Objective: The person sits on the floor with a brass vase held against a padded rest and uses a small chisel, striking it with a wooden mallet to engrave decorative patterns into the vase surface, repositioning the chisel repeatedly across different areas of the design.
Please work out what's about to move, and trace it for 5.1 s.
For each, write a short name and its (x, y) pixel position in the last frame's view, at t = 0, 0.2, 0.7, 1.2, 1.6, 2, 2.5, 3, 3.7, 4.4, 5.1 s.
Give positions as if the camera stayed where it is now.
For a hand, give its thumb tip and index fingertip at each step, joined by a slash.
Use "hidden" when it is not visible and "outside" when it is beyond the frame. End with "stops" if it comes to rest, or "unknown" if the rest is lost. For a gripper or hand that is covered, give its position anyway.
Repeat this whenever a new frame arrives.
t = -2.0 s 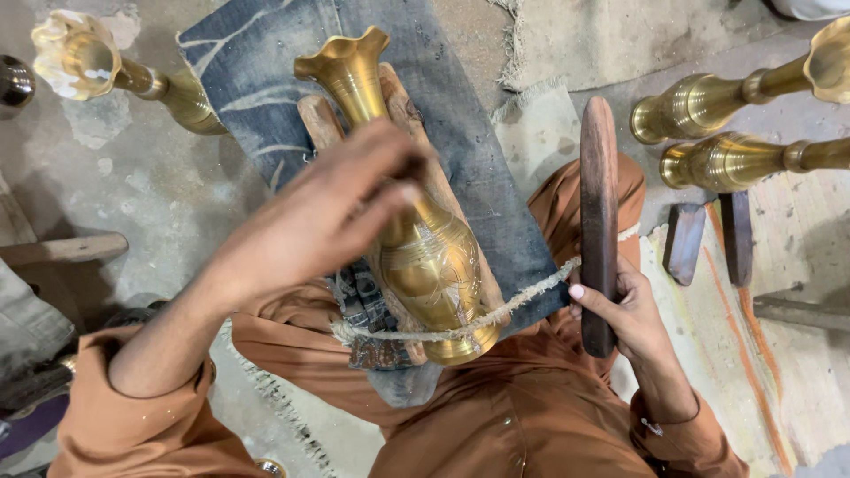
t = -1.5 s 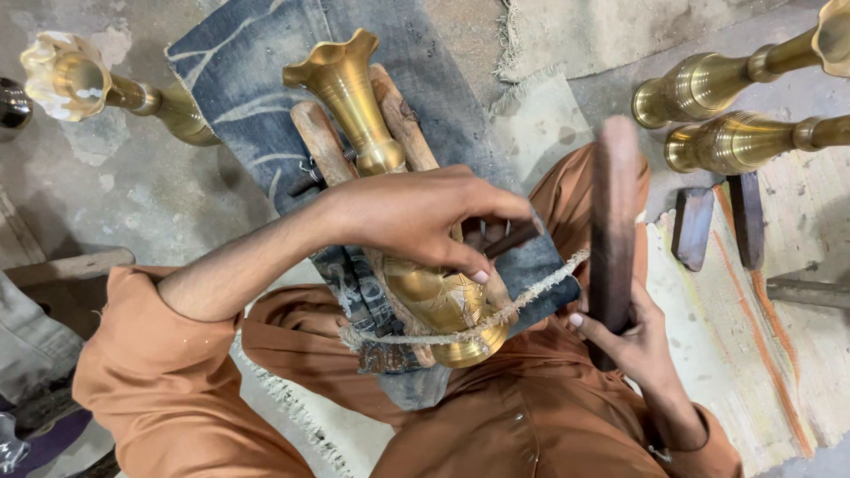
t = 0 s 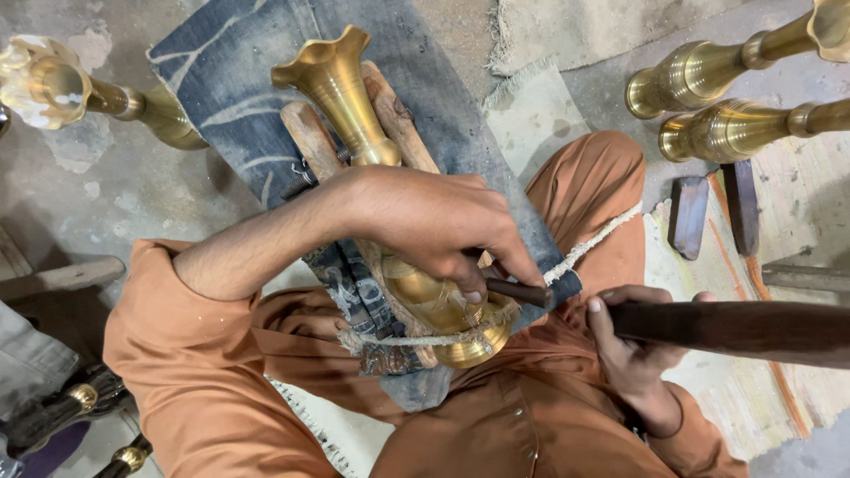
small metal chisel: (511, 289) (508, 284) (501, 283) (495, 281) (488, 274) (483, 272) (477, 270) (467, 260) (459, 254) (446, 233) (422, 217)
long wooden mallet: (737, 328) (730, 297) (730, 309) (704, 301) (735, 283) (638, 279) (728, 282) (682, 239) (542, 227) (544, 179) (610, 67)
left hand: (478, 304)/(544, 294) (475, 303)/(541, 289) (470, 304)/(539, 292) (462, 300)/(531, 288) (460, 293)/(527, 273) (455, 290)/(516, 269) (450, 289)/(513, 267) (453, 284)/(499, 254) (446, 281)/(494, 248) (439, 265)/(468, 224) (428, 243)/(441, 200)
right hand: (594, 293)/(632, 281) (593, 288)/(699, 274) (591, 289)/(665, 269) (580, 292)/(626, 261) (591, 280)/(676, 246) (594, 272)/(639, 251) (600, 269)/(696, 227) (620, 253)/(684, 206) (608, 244)/(646, 204) (615, 208)/(645, 126) (621, 182)/(620, 84)

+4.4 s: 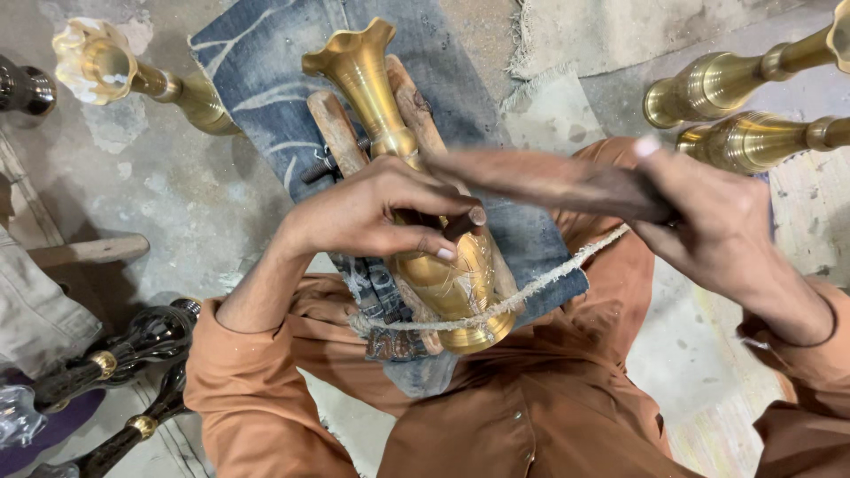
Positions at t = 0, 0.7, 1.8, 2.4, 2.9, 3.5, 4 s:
small metal chisel: (457, 228) (435, 212) (416, 202) (403, 207) (470, 180) (472, 186) (464, 184)
long wooden mallet: (558, 183) (628, 74) (533, 66) (501, 133) (579, 98) (639, 66) (595, 71)
left hand: (449, 259)/(480, 221) (440, 237)/(454, 196) (432, 230)/(435, 195) (424, 228)/(419, 196) (478, 212)/(499, 145) (479, 216)/(502, 169) (476, 215)/(490, 164)
right hand: (628, 215)/(662, 133) (635, 189)/(638, 91) (579, 152)/(544, 29) (623, 154)/(560, 73) (640, 171)/(634, 78) (639, 171)/(667, 73) (625, 177)/(639, 78)

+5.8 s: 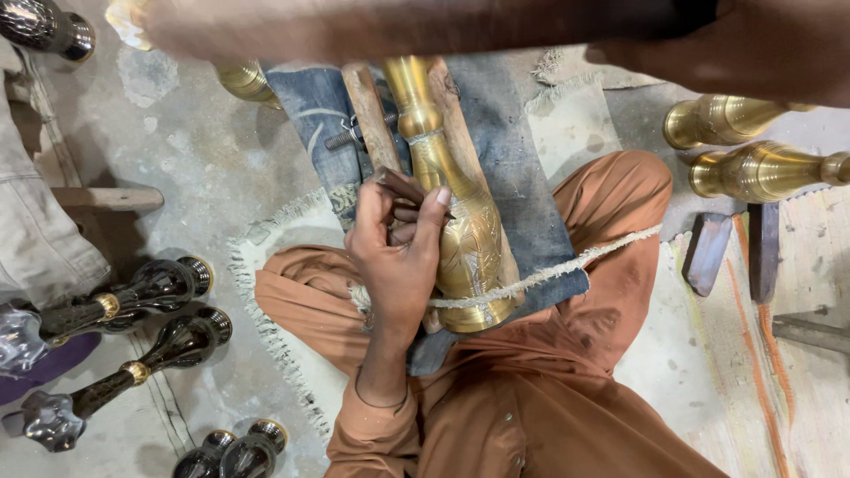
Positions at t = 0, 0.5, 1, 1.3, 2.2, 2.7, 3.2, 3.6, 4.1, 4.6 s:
small metal chisel: (412, 191) (414, 183) (415, 187) (431, 169) (361, 133) (374, 115) (337, 153) (378, 205) (469, 130) (479, 132)
long wooden mallet: (425, 20) (443, 54) (392, 27) (502, 96) (633, 180) (640, 195) (629, 181) (677, 129) (674, 132) (703, 86)
left hand: (440, 191)/(419, 194) (444, 188)/(423, 196) (447, 192)/(427, 196) (460, 185)/(441, 175) (391, 122)/(388, 126) (430, 106)/(394, 116) (369, 154)/(357, 147) (402, 210)/(383, 183) (480, 158)/(490, 103) (493, 165)/(506, 116)
right hand: (597, 68)/(588, 24) (571, 91)/(534, 19) (559, 85)/(501, 22) (603, 103)/(549, 15) (607, 264)/(628, 220) (606, 270)/(628, 230) (604, 261)/(617, 221) (646, 245)/(679, 172) (640, 243)/(682, 164) (679, 174)/(727, 82)

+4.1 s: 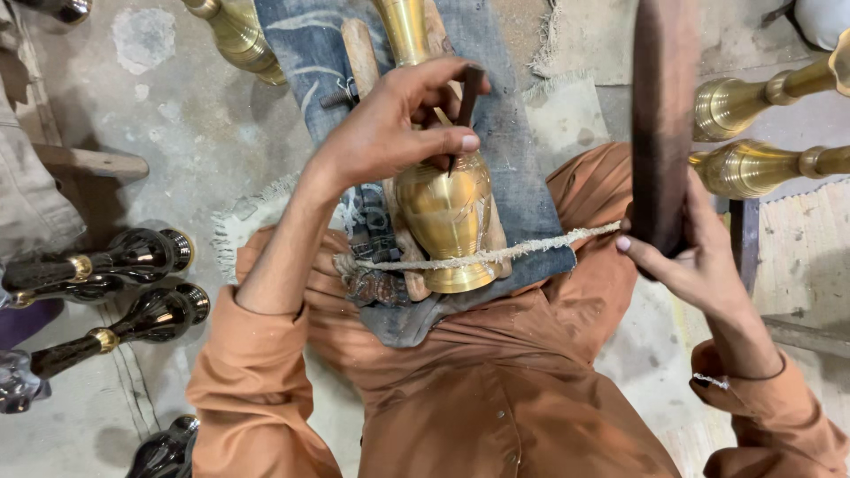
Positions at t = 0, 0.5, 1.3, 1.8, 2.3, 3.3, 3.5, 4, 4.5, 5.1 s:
small metal chisel: (465, 112) (474, 113) (468, 115) (462, 117) (453, 121) (445, 126) (444, 129) (442, 130) (435, 143) (440, 150)
long wooden mallet: (661, 133) (690, 86) (575, 87) (637, 67) (653, 62) (652, 58) (659, 55) (531, 82) (702, 51) (590, 69)
left hand: (474, 140)/(486, 87) (486, 146)/(502, 100) (479, 146)/(480, 111) (477, 146)/(468, 116) (470, 148)/(457, 97) (463, 154)/(447, 113) (466, 153)/(450, 106) (462, 157)/(443, 101) (454, 163)/(441, 115) (457, 170)/(445, 125)
right hand: (626, 241)/(669, 164) (665, 172)/(713, 82) (645, 155)/(662, 45) (654, 150)/(653, 43) (651, 133)/(641, 40) (645, 119)/(652, 39) (648, 113)/(662, 27) (638, 122)/(618, 30) (669, 111)/(689, 52) (655, 137)/(630, 56)

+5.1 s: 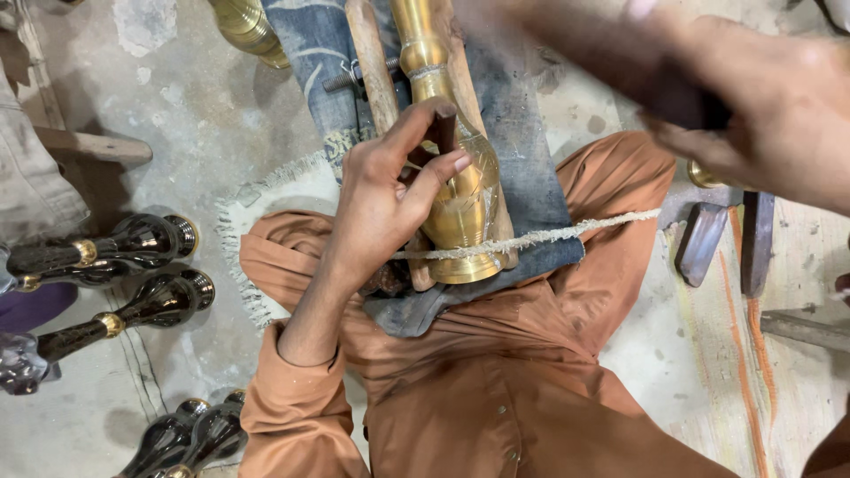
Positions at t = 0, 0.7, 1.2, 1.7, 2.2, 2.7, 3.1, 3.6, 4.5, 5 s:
small metal chisel: (446, 137) (451, 158) (450, 165) (452, 165) (459, 161) (460, 176) (465, 167) (430, 159) (418, 167) (416, 175)
long wooden mallet: (604, 53) (509, 111) (534, 102) (634, 64) (588, 106) (554, 142) (564, 135) (525, 104) (481, 97) (399, 65)
left hand: (463, 158)/(451, 111) (461, 174)/(451, 141) (462, 180)/(454, 141) (461, 186)/(453, 150) (470, 185)/(465, 143) (476, 187)/(475, 148) (477, 186)/(479, 148) (453, 172)/(439, 155) (446, 171)/(430, 164) (443, 179)/(428, 171)
right hand: (670, 124)/(647, 39) (646, 125)/(663, 23) (668, 144)/(680, 44) (642, 147)/(681, 32) (663, 150)/(668, 81) (668, 162)/(703, 79) (671, 164)/(678, 81) (693, 132)/(656, 25) (633, 67)/(526, 5) (617, 79)/(539, 6)

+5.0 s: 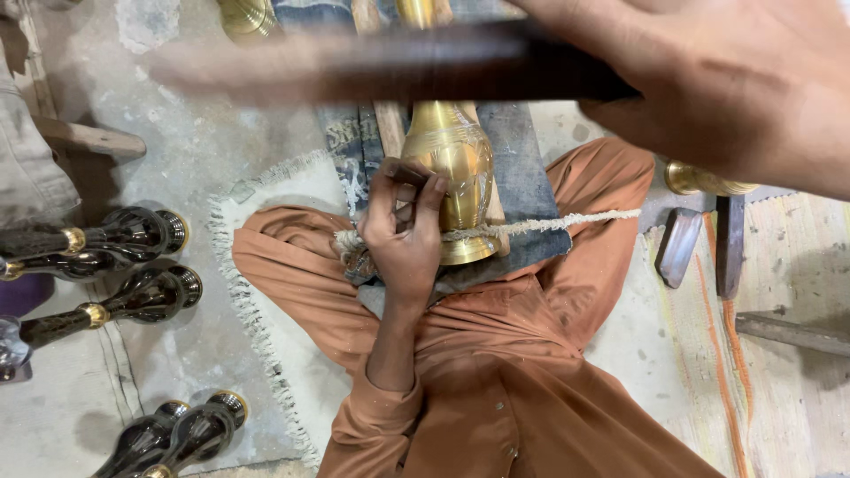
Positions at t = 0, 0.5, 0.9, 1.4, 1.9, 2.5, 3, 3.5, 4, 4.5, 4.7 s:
small metal chisel: (410, 174) (405, 182) (404, 190) (408, 214) (407, 224) (409, 234) (416, 222) (424, 209) (432, 195) (428, 196) (429, 204)
long wooden mallet: (398, 64) (426, 123) (371, 129) (438, 158) (464, 157) (469, 175) (411, 225) (443, 206) (522, 123) (493, 78) (486, 113)
left hand: (437, 178)/(422, 170) (433, 180)/(417, 174) (432, 187)/(415, 180) (436, 196)/(420, 190) (432, 199)/(417, 195) (434, 216)/(424, 219) (436, 219)/(407, 213) (441, 221)/(427, 213) (452, 200)/(439, 194) (453, 198)/(437, 190) (451, 201)/(439, 197)
right hand: (600, 84)/(530, 13) (598, 104)/(555, 35) (578, 80)/(510, 31) (587, 73)/(515, 42) (599, 82)/(537, 45) (598, 102)/(532, 64) (612, 107)/(534, 98) (667, 127)/(597, 78) (676, 144)/(651, 66) (659, 141)/(641, 59) (639, 143)/(631, 64)

